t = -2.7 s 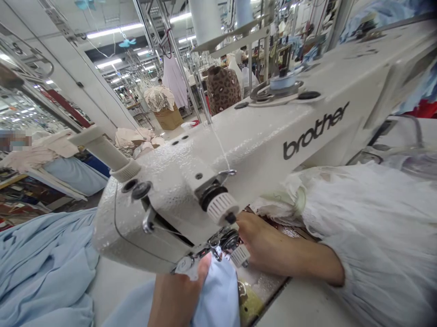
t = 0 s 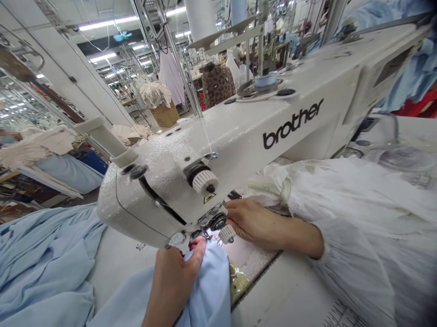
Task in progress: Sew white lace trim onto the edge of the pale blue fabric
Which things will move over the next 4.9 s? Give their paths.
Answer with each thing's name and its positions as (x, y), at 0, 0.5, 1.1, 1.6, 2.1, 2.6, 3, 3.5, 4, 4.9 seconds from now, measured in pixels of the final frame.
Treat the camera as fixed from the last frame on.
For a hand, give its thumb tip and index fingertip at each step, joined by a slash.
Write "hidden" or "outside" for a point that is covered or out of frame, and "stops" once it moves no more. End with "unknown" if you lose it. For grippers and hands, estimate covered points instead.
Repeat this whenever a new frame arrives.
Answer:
pale blue fabric piece: (201, 291) (202, 291) (204, 292) (207, 293) (205, 287) (203, 287) (205, 285) (206, 285) (210, 285) (201, 288)
right hand: (213, 223)/(230, 232) (221, 231)/(229, 234) (242, 245)/(245, 255) (230, 291)/(238, 276) (231, 292)/(241, 277) (218, 294)/(231, 266) (217, 290)/(230, 263) (222, 277)/(229, 250) (228, 280)/(223, 246) (224, 286)/(236, 265)

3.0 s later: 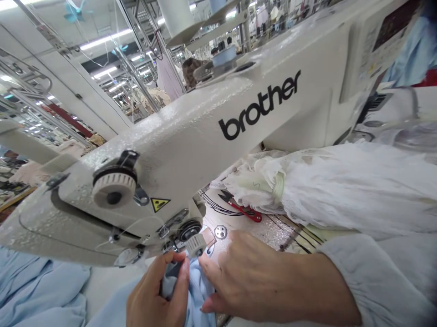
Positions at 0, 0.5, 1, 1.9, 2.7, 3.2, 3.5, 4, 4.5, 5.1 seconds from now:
pale blue fabric piece: (190, 300) (191, 300) (195, 299) (187, 303) (191, 303) (193, 305) (192, 307) (193, 304) (184, 301) (163, 310)
left hand: (182, 262)/(180, 259) (190, 262)/(180, 254) (193, 260)/(192, 260) (187, 261)/(189, 254) (192, 258)/(194, 254) (192, 260)/(196, 254) (192, 260)/(196, 255) (189, 271)/(181, 275) unknown
right hand: (203, 306)/(218, 273) (207, 291)/(216, 259) (213, 295)/(210, 255) (213, 300)/(224, 276) (217, 271)/(230, 270) (227, 259)/(225, 266) (227, 253)/(225, 266) (227, 259)/(225, 264) (227, 257)/(217, 255) (228, 254)/(233, 260)

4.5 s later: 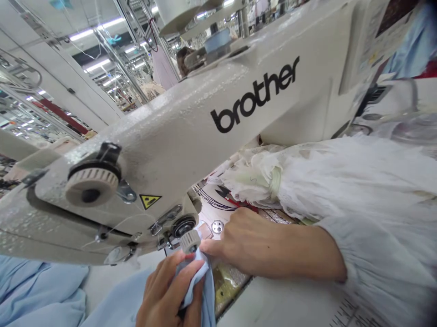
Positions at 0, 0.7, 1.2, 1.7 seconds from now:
pale blue fabric piece: (181, 295) (160, 305) (161, 300) (151, 285)
right hand: (224, 251)/(213, 250) (224, 248)/(229, 254) (226, 255)/(228, 262) (223, 253)/(222, 256)

